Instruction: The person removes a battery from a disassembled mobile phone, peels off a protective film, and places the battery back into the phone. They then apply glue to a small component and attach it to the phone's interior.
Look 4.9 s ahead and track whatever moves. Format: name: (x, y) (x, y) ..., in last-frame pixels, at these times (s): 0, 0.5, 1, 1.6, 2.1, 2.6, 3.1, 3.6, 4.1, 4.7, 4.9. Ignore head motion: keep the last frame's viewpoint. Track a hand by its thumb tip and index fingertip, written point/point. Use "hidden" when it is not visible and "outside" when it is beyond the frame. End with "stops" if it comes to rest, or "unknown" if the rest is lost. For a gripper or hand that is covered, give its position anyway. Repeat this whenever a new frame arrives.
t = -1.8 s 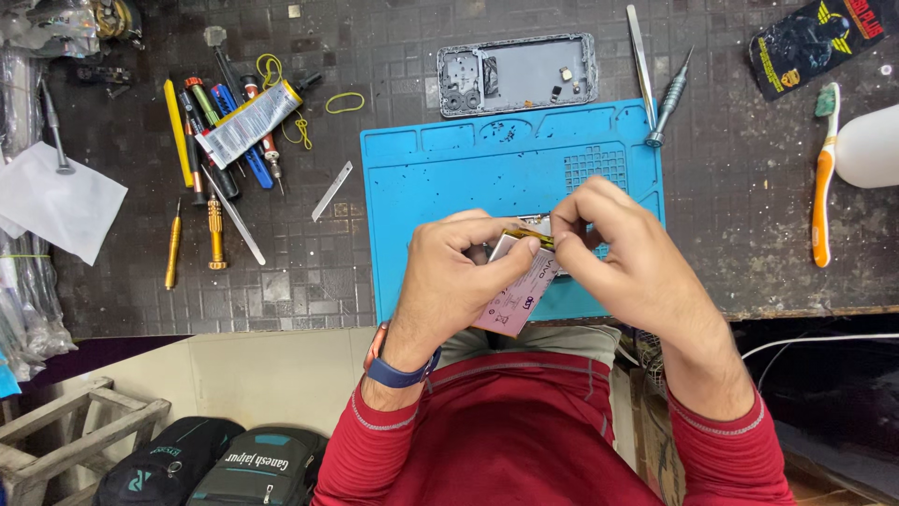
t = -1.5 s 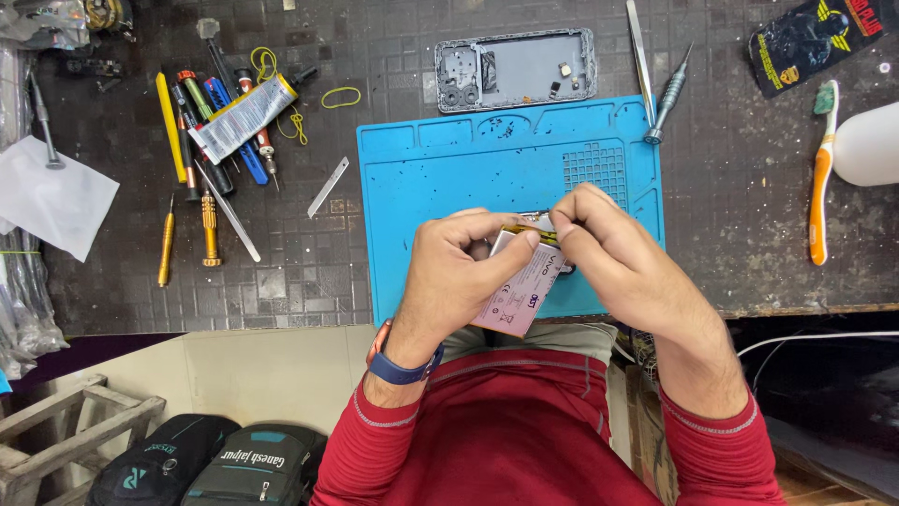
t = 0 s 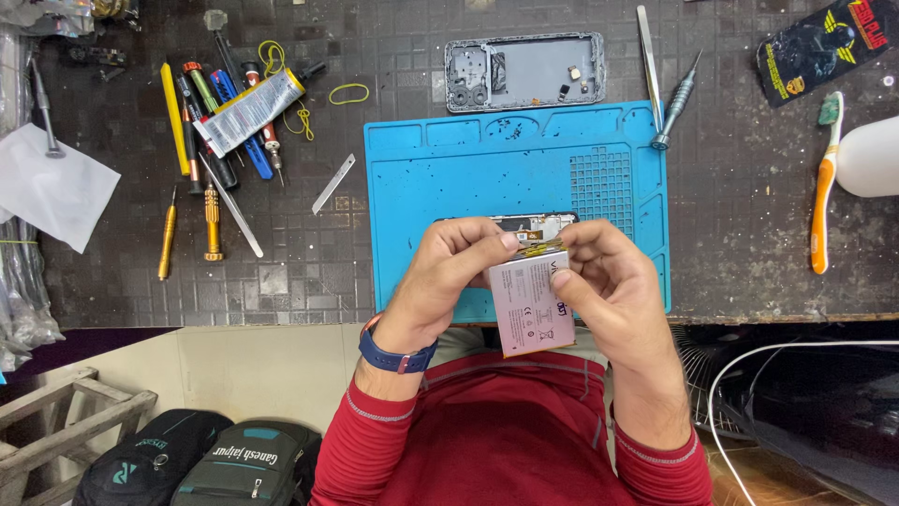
pink and white phone battery: (531, 299) (535, 281) (524, 262) (522, 266) (521, 269) (521, 274) (521, 275) (519, 277) (529, 274) stops
left hand: (507, 237)/(511, 260) (513, 227)/(514, 229) (506, 228)/(508, 212) (506, 239)/(510, 225) (497, 250)/(512, 232) (507, 260)/(509, 242) (514, 249)/(511, 241) (510, 243)/(508, 234) (512, 244)/(508, 239) (517, 248)/(513, 239) (518, 248)/(515, 241)
right hand: (555, 274)/(557, 245) (558, 261)/(566, 222) (554, 241)/(556, 207) (550, 230)/(553, 221) (549, 233)/(551, 227) (553, 244)/(553, 239) (546, 250)/(551, 247) (550, 258)/(544, 249) (560, 252)/(575, 236) (537, 255)/(546, 240) (542, 257)/(547, 245)

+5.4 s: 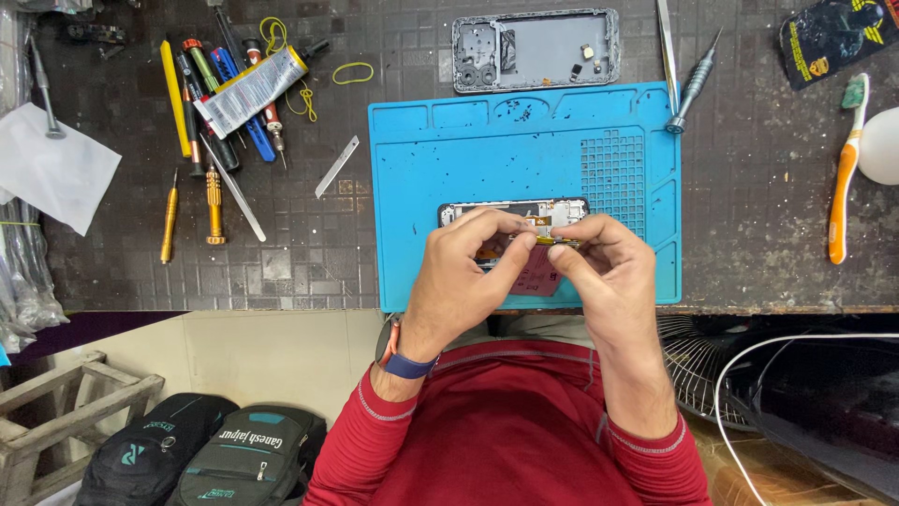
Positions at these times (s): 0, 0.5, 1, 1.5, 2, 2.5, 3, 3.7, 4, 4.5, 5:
pink and white phone battery: (538, 267) (556, 282) (553, 284) (551, 293) (550, 253) (590, 207) (552, 279) (499, 251) (500, 243) (502, 237) (501, 235)
left hand: (527, 240)/(527, 227) (546, 289)/(542, 270) (557, 327)/(545, 315) (540, 262)/(542, 252) (491, 234)/(506, 223) (478, 272)/(450, 202) (505, 286)/(505, 254) (463, 240)/(465, 217) (464, 237)/(460, 212) (456, 222)/(445, 200) (451, 224)/(442, 193)
right hand: (553, 251)/(560, 238) (562, 284)/(584, 281) (560, 312)/(585, 307) (567, 271)/(575, 252) (578, 262)/(583, 229) (620, 208)/(624, 169) (545, 301)/(578, 259) (501, 280)/(499, 272) (506, 276)/(502, 269) (506, 276)/(501, 260) (511, 280)/(494, 258)

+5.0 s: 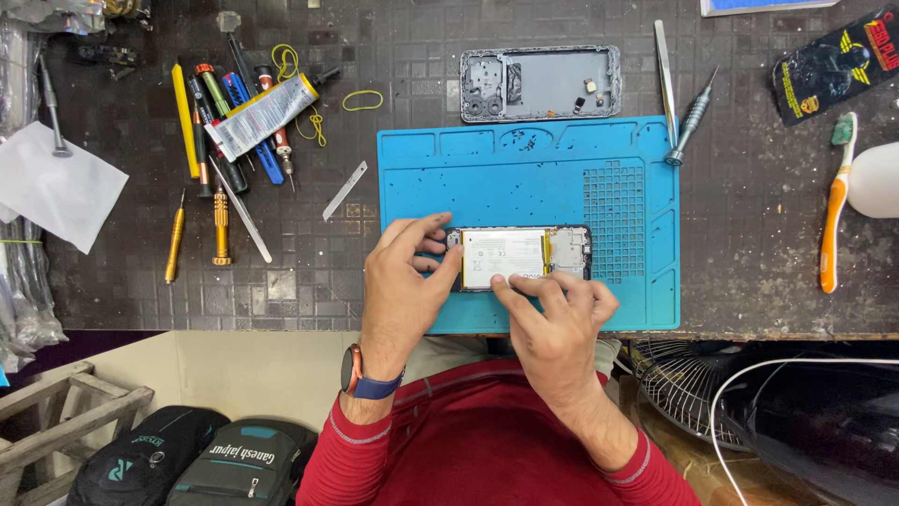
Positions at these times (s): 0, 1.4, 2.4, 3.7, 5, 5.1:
small square camera module: (590, 86) (590, 86) (590, 86) (589, 85) (589, 199) (589, 197)
left hand: (456, 246)/(448, 216) (483, 267)/(449, 222) (486, 303)/(451, 227) stops
right hand: (514, 302)/(497, 280) (519, 319)/(551, 276) (556, 313)/(561, 298) (588, 91)/(597, 81) (605, 194)/(602, 182) (601, 194)/(601, 183)

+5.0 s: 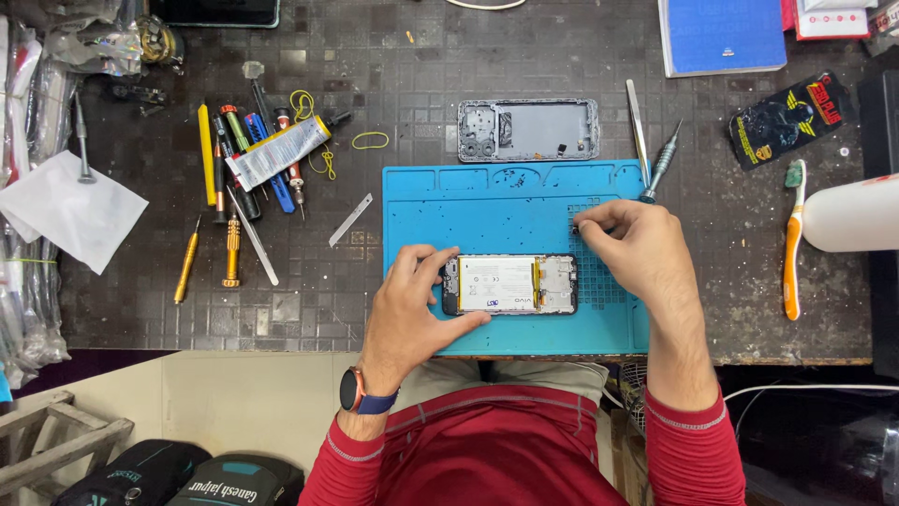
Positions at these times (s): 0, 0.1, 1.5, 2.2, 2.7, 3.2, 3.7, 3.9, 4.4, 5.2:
yellow T-7000 glue tube: (279, 152) (279, 152) (279, 152) (300, 144) (381, 117) (633, 331) (707, 307) (698, 289) (642, 266) (628, 267)
black glue tube cap: (341, 118) (341, 118) (341, 118) (343, 136) (328, 112) (558, 332) (467, 271) (424, 237) hidden hidden
left hand: (486, 318)/(455, 251) (486, 316)/(455, 249) (365, 149)/(328, 105) (334, 150)/(321, 132) (362, 128)/(331, 93) (582, 355)/(578, 315) (478, 273)/(478, 262) (436, 237)/(435, 228) stops
right hand: (588, 225)/(585, 215) (584, 224)/(584, 215) (648, 239)/(662, 236) (651, 243)/(664, 237) (665, 267)/(701, 260) (636, 333)/(586, 290) (701, 294)/(673, 265) (662, 273)/(667, 251) (618, 264)/(611, 262) (611, 262)/(611, 256)

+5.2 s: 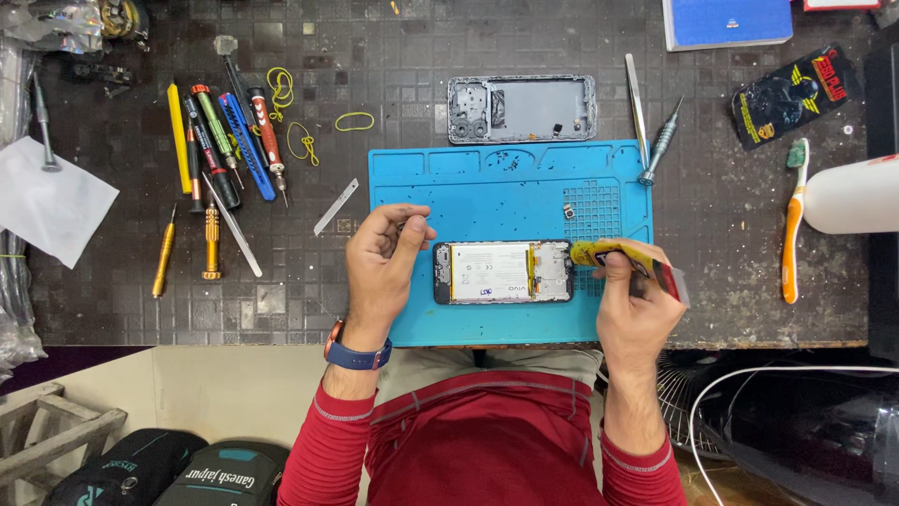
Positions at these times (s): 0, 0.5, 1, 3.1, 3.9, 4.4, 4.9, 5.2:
yellow T-7000 glue tube: (628, 260) (621, 260) (619, 261) (540, 204) stops
left hand: (421, 221)/(425, 213) (423, 221)/(427, 212) (424, 222)/(428, 213) (448, 237)/(446, 214) stops
right hand: (609, 249)/(609, 242) (605, 247)/(607, 239) (606, 247)/(610, 238) (523, 209)/(507, 211) (521, 208)/(506, 212) (523, 206)/(506, 212) (520, 210)/(508, 212) (516, 213)/(507, 212)

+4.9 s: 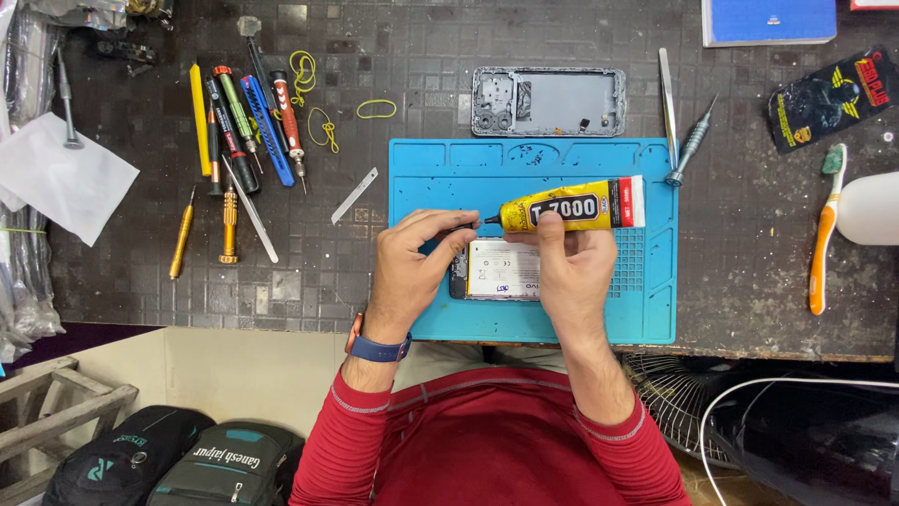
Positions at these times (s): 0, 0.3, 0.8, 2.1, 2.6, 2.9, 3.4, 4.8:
yellow T-7000 glue tube: (570, 208) (568, 208) (570, 209) (577, 227) (575, 226) (575, 226) (576, 224) (581, 229)
black glue tube cap: (461, 226) (460, 225) (461, 227) (466, 237) (467, 237) (468, 237) (469, 235) (479, 231)
right hand: (546, 210)/(533, 210) (541, 213)/(532, 211) (548, 213)/(533, 210) (564, 231)/(537, 219) stops

